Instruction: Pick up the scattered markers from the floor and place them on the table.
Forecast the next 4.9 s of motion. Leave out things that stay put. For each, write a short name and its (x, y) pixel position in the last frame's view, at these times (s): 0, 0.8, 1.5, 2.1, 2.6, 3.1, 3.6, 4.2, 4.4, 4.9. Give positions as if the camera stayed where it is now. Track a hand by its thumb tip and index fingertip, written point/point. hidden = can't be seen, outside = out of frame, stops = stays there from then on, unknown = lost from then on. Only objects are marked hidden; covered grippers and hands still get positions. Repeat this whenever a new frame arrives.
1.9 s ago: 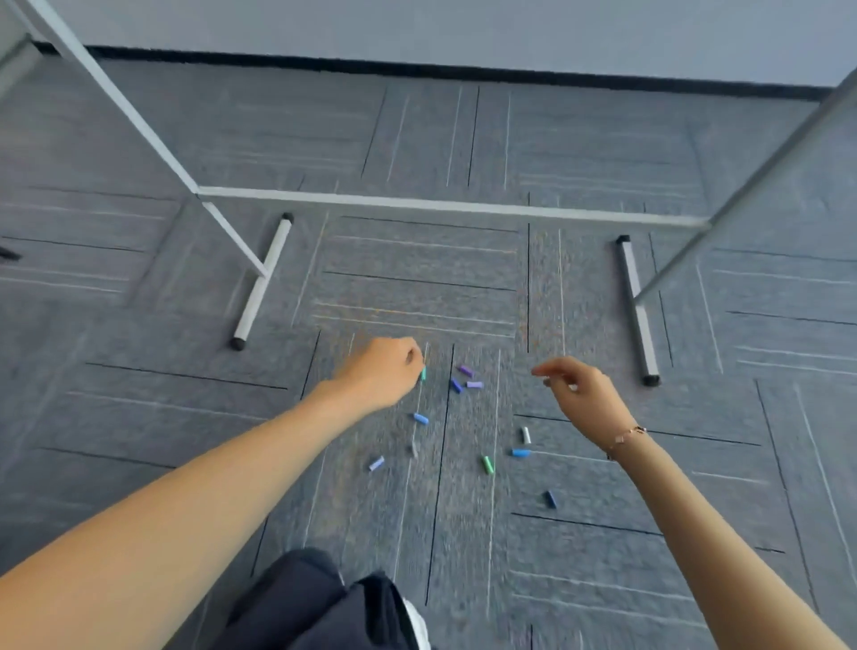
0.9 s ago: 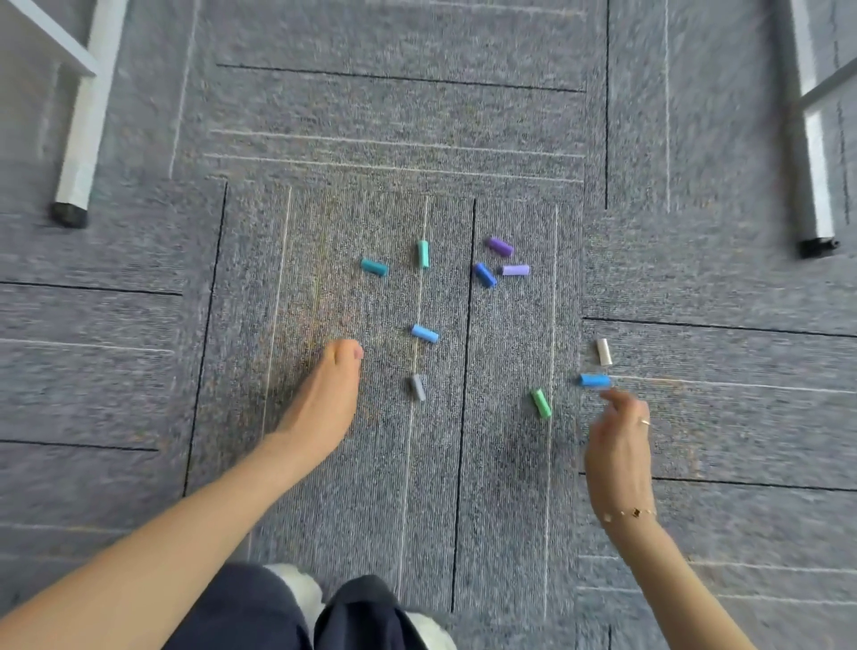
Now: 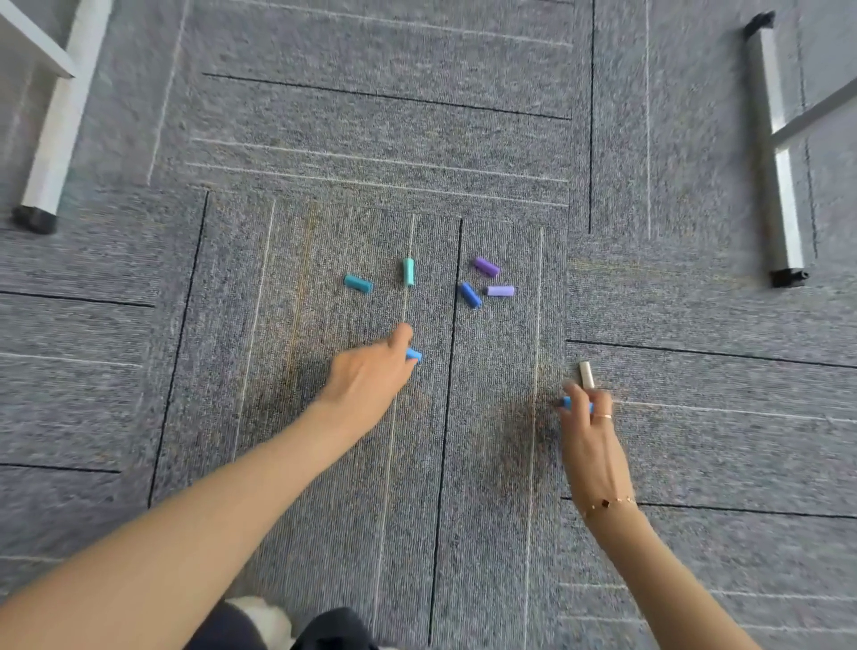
light blue cap: (412, 354) (386, 344) (363, 336) hidden hidden hidden hidden hidden hidden hidden
royal blue cap: (470, 293) (470, 293) (470, 293) (442, 296) (437, 310) (470, 261) (458, 273) (454, 285) (489, 269) outside
lilac cap: (501, 291) (501, 291) (501, 291) (454, 301) hidden hidden hidden hidden hidden hidden
left hand: (412, 349)/(403, 328) (396, 354)/(383, 332) (361, 326)/(368, 322) (355, 228)/(346, 231) (402, 289)/(386, 296) (413, 271)/(407, 247) (289, 281)/(274, 257) (356, 308)/(352, 321) (335, 298)/(329, 314) (256, 65)/(138, 179)
right hand: (567, 424)/(562, 393) (616, 372)/(604, 360) (556, 312)/(547, 304) (429, 289)/(464, 280) (452, 333)/(450, 319) (478, 266)/(485, 241) (486, 297)/(479, 253) (483, 294)/(471, 276) (501, 284)/(497, 273) outside

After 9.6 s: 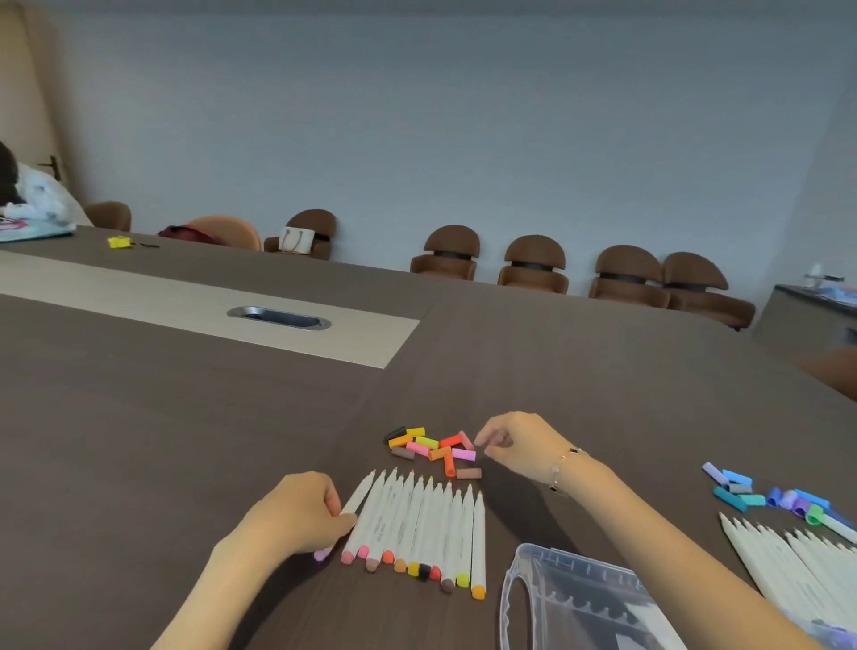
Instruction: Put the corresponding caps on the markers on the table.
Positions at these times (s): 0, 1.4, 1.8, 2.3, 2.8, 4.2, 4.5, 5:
white marker with orchid pink end: (345, 515) (363, 489) (363, 489) (360, 485) (359, 449) (338, 510) (338, 512) (342, 496)
orchid pink cap: (463, 454) (418, 431) (411, 438) (404, 431) (402, 405) (360, 467) stops
left hand: (352, 513)/(340, 519) (373, 494)/(381, 499) (377, 489)/(383, 496) (376, 489)/(381, 492) (367, 445)/(368, 440) (354, 495)/(349, 493) (355, 500)/(349, 500) (345, 470)/(347, 474)
right hand: (487, 442)/(474, 443) (418, 418)/(414, 419) (411, 427)/(405, 426) (413, 413)/(400, 419) (421, 378)/(400, 385) (462, 391)/(442, 393) (476, 409)/(456, 415) (472, 418)/(463, 437)

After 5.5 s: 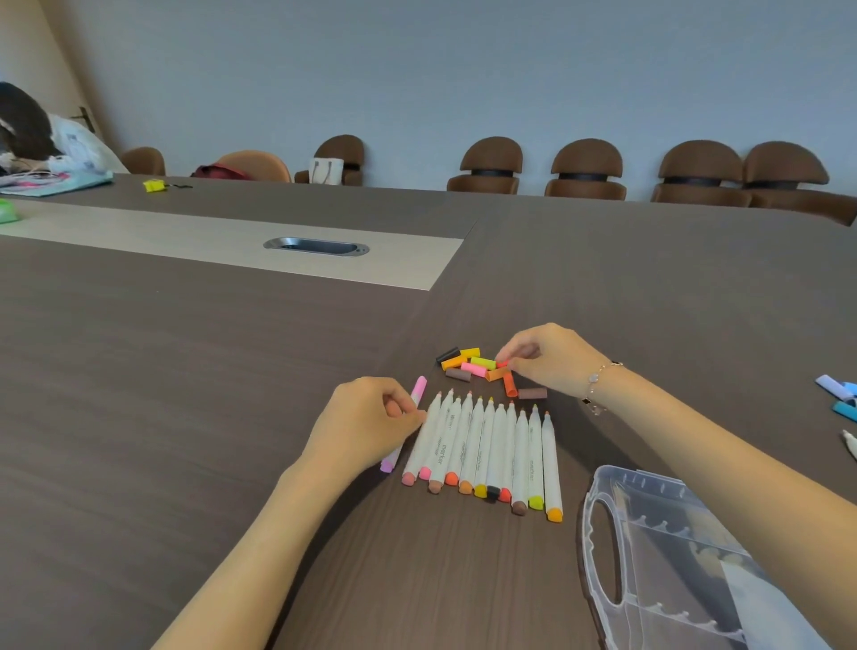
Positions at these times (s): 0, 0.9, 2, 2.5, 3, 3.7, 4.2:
white marker with salmon end: (423, 440) (434, 429) (417, 385) (434, 414) (421, 403) (409, 416) (420, 445)
salmon cap: (526, 361) (526, 364) (516, 325) (474, 349) (453, 356) (424, 388) (437, 401)
left hand: (421, 408)/(417, 414) (435, 424)/(422, 435) (430, 374)/(437, 380) (446, 403)/(453, 407) (433, 382)/(443, 393) (422, 390)/(407, 414) (430, 398)/(425, 408)
right hand: (508, 356)/(492, 358) (516, 341)/(505, 350) (515, 318)/(514, 322) (480, 329)/(469, 329) (459, 338)/(450, 345) (492, 343)/(487, 353) (466, 362)/(476, 365)

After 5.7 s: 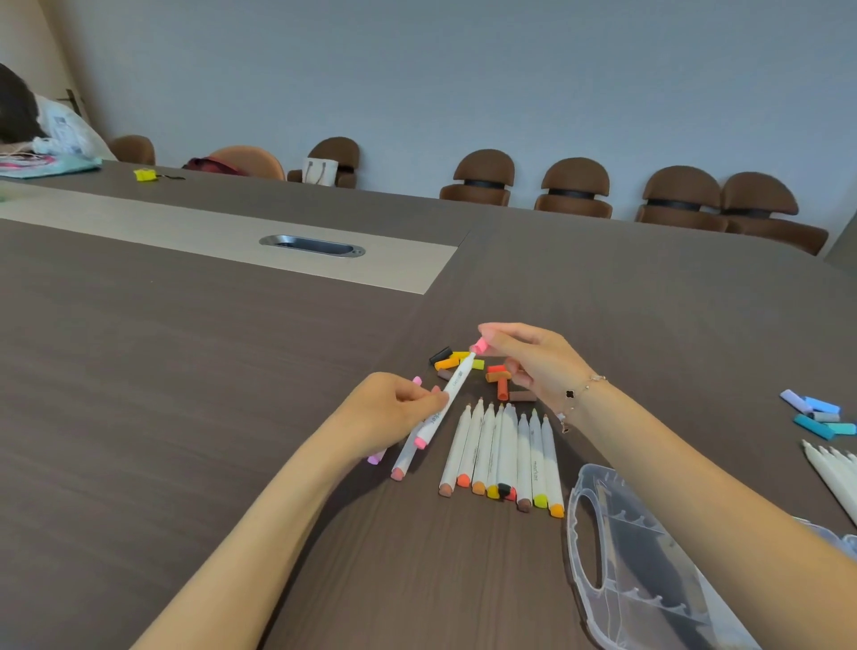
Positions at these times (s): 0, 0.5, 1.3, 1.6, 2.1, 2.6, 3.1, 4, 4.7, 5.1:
white marker with bright pink end: (445, 401) (447, 392) (426, 462) stops
bright pink cap: (482, 344) (468, 357) (447, 397) stops
white marker with tan end: (457, 452) (457, 452) (457, 451) (457, 448) (464, 409) (463, 407) (457, 413) (419, 459) stops
tan cap: (522, 395) (522, 395) (522, 395) (519, 395) (504, 358) (488, 349) (489, 367) (461, 396) stops
white marker with red-orange end: (471, 444) (471, 444) (471, 444) (471, 444) (471, 444) (471, 444) (471, 444) (471, 444) (462, 428) (452, 402)
left hand: (447, 389)/(436, 421) (442, 382)/(451, 410) (463, 424)/(453, 434) (457, 435)/(447, 441) (465, 395)/(462, 413) (468, 394)/(464, 422) (466, 396)/(476, 407) (477, 412)/(467, 418) (458, 425)/(445, 417) (453, 390)/(462, 416)
right hand: (481, 329)/(472, 337) (466, 334)/(460, 353) (543, 368)/(529, 372) (512, 390)/(511, 388) (505, 340)/(490, 329) (495, 330)/(485, 331) (489, 345)/(482, 364) (520, 362)/(504, 369) (504, 363)/(491, 359) (502, 393)/(497, 391)

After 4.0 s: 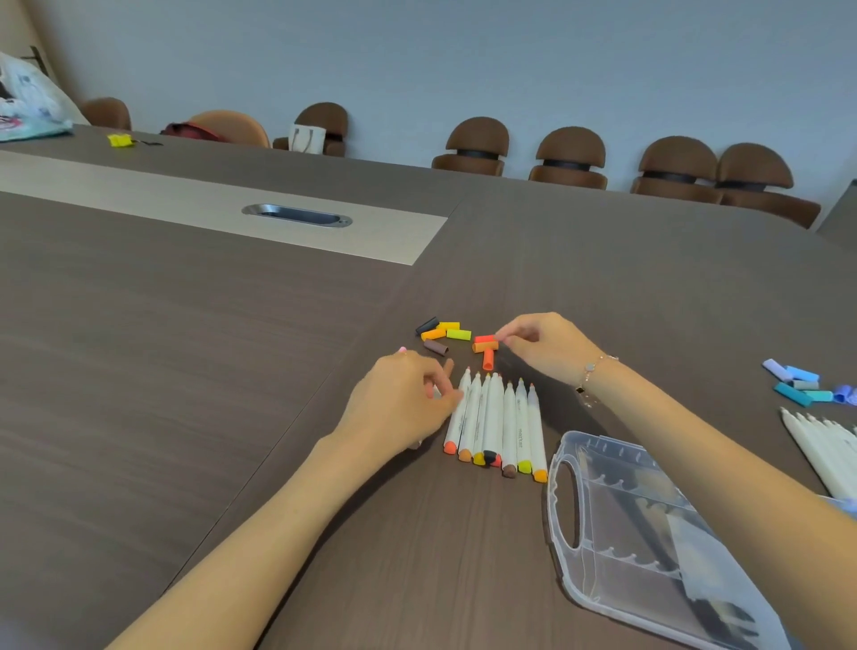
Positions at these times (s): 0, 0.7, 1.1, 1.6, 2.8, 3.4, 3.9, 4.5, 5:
white marker with red-orange end: (458, 411) (442, 399) (432, 370) (448, 380) (473, 397) (465, 386) hidden hidden hidden
red-orange cap: (489, 360) (489, 360) (491, 365) (499, 343) (496, 342) (464, 365) stops
white marker with ochre orange end: (471, 417) (471, 417) (471, 417) (471, 417) (471, 417) (478, 418) (451, 373) (456, 374) (466, 376)
ochre orange cap: (485, 347) (485, 347) (485, 347) (485, 347) (485, 347) (485, 347) (489, 342) (508, 333) (499, 344)
left hand: (461, 381)/(452, 387) (443, 394)/(430, 387) (437, 359)/(446, 385) (456, 376)/(465, 387) (487, 383)/(485, 402) (491, 409)/(478, 414) (447, 376)/(439, 382) (455, 370)/(447, 373) (468, 376)/(464, 383)
right hand: (506, 332)/(491, 340) (491, 334)/(478, 330) (488, 363)/(484, 361) (507, 329)/(487, 337) (491, 318)/(470, 324) (496, 332)/(483, 333) (492, 343)/(488, 345) (516, 322)/(500, 326) (503, 327)/(487, 336)

